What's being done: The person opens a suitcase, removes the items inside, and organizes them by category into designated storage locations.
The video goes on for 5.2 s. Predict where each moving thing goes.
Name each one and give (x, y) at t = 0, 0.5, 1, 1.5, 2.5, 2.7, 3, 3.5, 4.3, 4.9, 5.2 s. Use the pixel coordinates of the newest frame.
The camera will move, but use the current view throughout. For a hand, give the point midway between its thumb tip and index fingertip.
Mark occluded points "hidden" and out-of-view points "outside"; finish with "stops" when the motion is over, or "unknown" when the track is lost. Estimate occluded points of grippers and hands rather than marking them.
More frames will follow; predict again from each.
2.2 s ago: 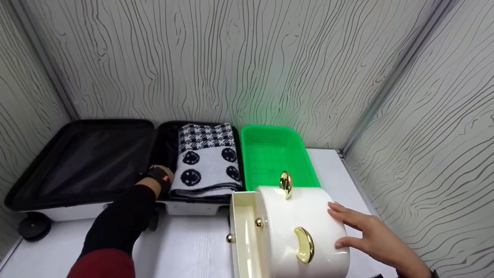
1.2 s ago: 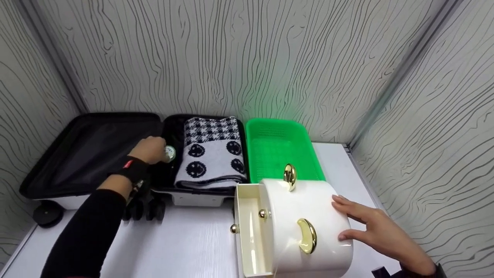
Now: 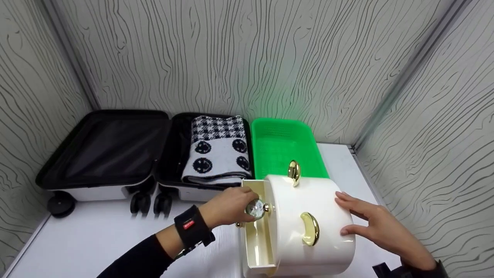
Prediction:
small round green-lidded jar: (255, 208) (260, 220) (259, 222) (255, 221) hidden hidden hidden hidden hidden hidden hidden
left hand: (262, 216) (259, 226) (261, 223) (249, 207) (269, 229) (269, 230) (263, 230) (265, 240) (264, 243) (256, 247) (240, 247)

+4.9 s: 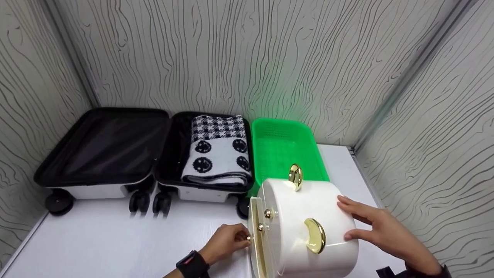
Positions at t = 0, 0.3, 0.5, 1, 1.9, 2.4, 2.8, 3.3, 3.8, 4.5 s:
black lipstick tube: hidden hidden hidden hidden hidden hidden hidden hidden (213, 149) (242, 212)
left hand: (256, 247) (239, 248) (235, 248) (223, 216) (194, 159) unknown

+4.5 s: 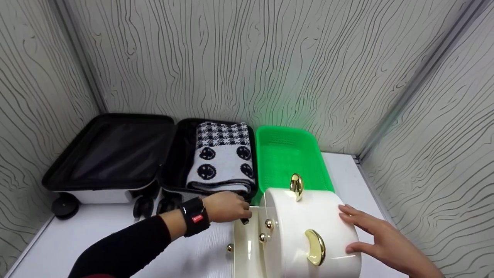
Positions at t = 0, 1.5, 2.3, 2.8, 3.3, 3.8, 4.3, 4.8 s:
black lipstick tube: (245, 219) (241, 246) (241, 243) (252, 245) (256, 245) (263, 244) hidden hidden
left hand: (247, 221) (250, 239) (239, 252) (252, 256) (255, 256) (265, 256) (268, 249) (284, 228)
right hand: (348, 238) (348, 239) (348, 239) (348, 238) (347, 238) (350, 241) (350, 238) (321, 199)

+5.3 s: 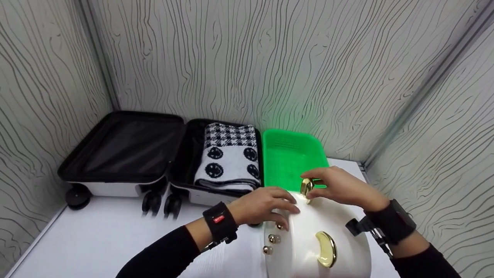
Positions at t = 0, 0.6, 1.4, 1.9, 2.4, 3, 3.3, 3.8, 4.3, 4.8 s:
white cosmetic organizer with gold handles: (318, 236) (350, 243) (368, 241) (381, 231) (385, 222) (382, 221) (384, 219) (382, 201) (371, 172) (360, 154)
left hand: (298, 227) (338, 238) (350, 216) (360, 218) (364, 218) (275, 201) (232, 191) (211, 193) stops
right hand: (310, 194) (339, 201) (367, 203) (378, 199) (379, 194) (379, 193) (380, 191) (380, 177) (373, 155) (364, 135)

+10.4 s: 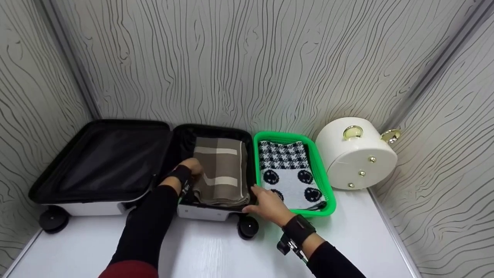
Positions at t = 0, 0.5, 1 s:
left hand: (206, 184) (210, 168) unknown

